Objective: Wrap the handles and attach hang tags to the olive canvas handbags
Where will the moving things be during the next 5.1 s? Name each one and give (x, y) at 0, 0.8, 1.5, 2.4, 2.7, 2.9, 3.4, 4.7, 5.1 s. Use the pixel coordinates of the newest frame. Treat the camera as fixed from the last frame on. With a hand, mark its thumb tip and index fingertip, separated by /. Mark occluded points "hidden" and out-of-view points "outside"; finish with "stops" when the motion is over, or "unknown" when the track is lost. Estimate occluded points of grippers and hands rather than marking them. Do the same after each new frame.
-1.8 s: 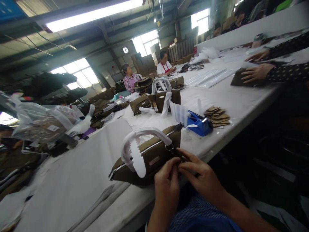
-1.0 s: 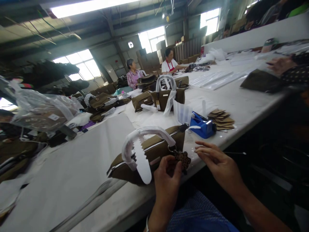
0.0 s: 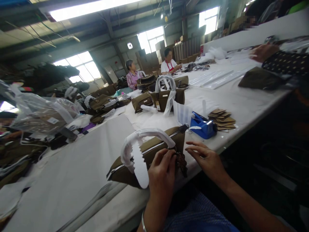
brown flower charm with tassels: (181, 162) (183, 167) (174, 154) (176, 156) (175, 161) (175, 161) (174, 160) (179, 156) (179, 158)
thin plastic loop fastener: (186, 150) (184, 153) (182, 157) (186, 151) hidden hidden hidden (188, 153) (189, 153)
left hand: (172, 158)/(174, 151) (179, 158)/(185, 157) (178, 157)/(168, 146) (178, 159)/(176, 156) (173, 160)/(168, 149) (172, 161)/(168, 151) (173, 164)/(172, 153) (172, 153)/(174, 149) (171, 153)/(173, 149)
right hand: (188, 150)/(185, 150) (183, 160)/(179, 153) (182, 160)/(184, 162) (190, 154)/(190, 153) (183, 152)/(180, 152) (181, 152)/(177, 153) (178, 152)/(173, 151) (197, 153)/(198, 152) (212, 147)/(209, 151)

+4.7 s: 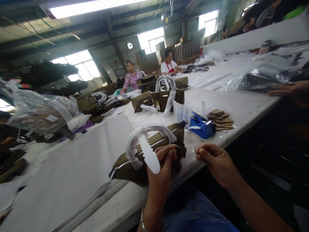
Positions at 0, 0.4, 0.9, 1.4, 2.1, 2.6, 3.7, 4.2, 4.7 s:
brown flower charm with tassels: (180, 154) (180, 155) (181, 156) hidden hidden (177, 155) (175, 156) (173, 157) (176, 157)
white foam wrapping sheet: (182, 113) (182, 113) (182, 113) (182, 113) (182, 113) (182, 113) (182, 113) (184, 109) (228, 191)
thin plastic loop fastener: (188, 151) (190, 151) (190, 152) (185, 155) (182, 156) hidden hidden hidden hidden
left hand: (173, 151)/(175, 147) (172, 151)/(174, 147) (178, 153)/(178, 151) (183, 158)/(182, 152) (181, 160)/(180, 151) (171, 160)/(170, 152) (178, 158)/(172, 151) (175, 154)/(177, 159) (173, 152)/(180, 155)
right hand: (198, 151)/(198, 150) (212, 145)/(209, 149) (202, 151)/(201, 146) (189, 156)/(190, 152) (186, 158)/(185, 159) (187, 152)/(186, 145) (184, 166)/(182, 160) (190, 106)/(190, 105) (207, 168)/(206, 166)

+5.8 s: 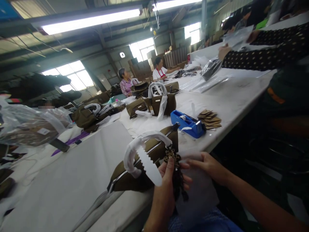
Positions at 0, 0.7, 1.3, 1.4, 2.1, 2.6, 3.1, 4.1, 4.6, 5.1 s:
brown flower charm with tassels: (173, 162) (175, 162) (176, 162) (176, 162) (174, 161) (168, 155) hidden hidden hidden hidden
white foam wrapping sheet: (196, 185) (184, 169) (183, 170) (181, 168) (180, 174) (177, 175) (171, 175) (165, 163) (169, 183) (169, 173)
left hand: (173, 157)/(182, 162) (174, 158)/(181, 162) (166, 170)/(170, 174) (155, 175)/(153, 170) (172, 160)/(171, 156) (170, 160)/(172, 159) (169, 164)/(167, 154) (165, 166)/(166, 159) (166, 167)/(172, 166) (169, 163)/(169, 165)
right hand: (187, 161)/(182, 162) (181, 149)/(180, 157) (173, 153)/(168, 150) (173, 153)/(168, 150) (180, 148)/(174, 150) (174, 159)/(172, 156) (168, 155)/(172, 159) (166, 161)/(173, 167) (168, 157)/(175, 164) (183, 137)/(184, 142)

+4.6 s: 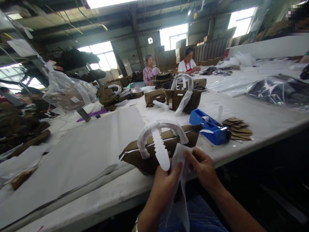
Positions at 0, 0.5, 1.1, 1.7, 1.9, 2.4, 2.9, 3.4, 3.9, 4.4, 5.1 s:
white foam wrapping sheet: (179, 177) (181, 167) (179, 166) (178, 165) (178, 166) (178, 169) (178, 169) (179, 170) (181, 171) (182, 162) (180, 175)
left hand: (182, 161)/(186, 162) (185, 158)/(182, 161) (182, 158)/(179, 159) (182, 157)/(179, 157) (181, 157)/(178, 157) (182, 158)/(179, 159) (182, 160)/(181, 159) (180, 158)/(182, 158) (185, 158)/(183, 156) (187, 157)/(185, 161) (174, 169)/(177, 166)
right hand: (185, 152)/(190, 162) (207, 138)/(204, 142) (219, 121)/(220, 123) (223, 132)/(223, 134) (223, 131)/(223, 134) (211, 151)/(209, 152) (180, 149)/(186, 158) (187, 150)/(193, 161) (187, 152)/(177, 152) (178, 185)/(179, 175) (182, 181)/(177, 186)

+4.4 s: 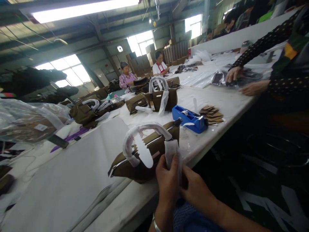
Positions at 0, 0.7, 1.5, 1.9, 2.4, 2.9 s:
white foam wrapping sheet: (173, 161) (174, 176) (173, 173) (172, 174) (171, 173) (174, 170)
left hand: (175, 155)/(175, 159) (166, 171)/(170, 166) (173, 182)/(170, 178) (171, 181)/(170, 178) (171, 181)/(168, 177) (174, 181)/(172, 176)
right hand: (175, 185)/(173, 175) (176, 180)/(174, 186) (194, 115)/(194, 117) (203, 119)/(204, 120) (203, 127)/(204, 129) (184, 186)/(183, 190)

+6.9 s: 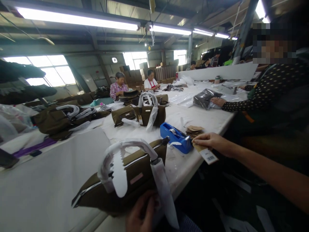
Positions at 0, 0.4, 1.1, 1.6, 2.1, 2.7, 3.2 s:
kraft hang tag with barcode: (206, 153) (198, 231) outside (146, 223) (133, 214) (127, 216) (122, 217)
right hand: (193, 141)/(192, 142) (174, 212)/(176, 218) (152, 231)/(145, 211) (136, 187)/(138, 190) (115, 200)/(111, 197) (133, 198)/(127, 185) (123, 199)/(118, 192)

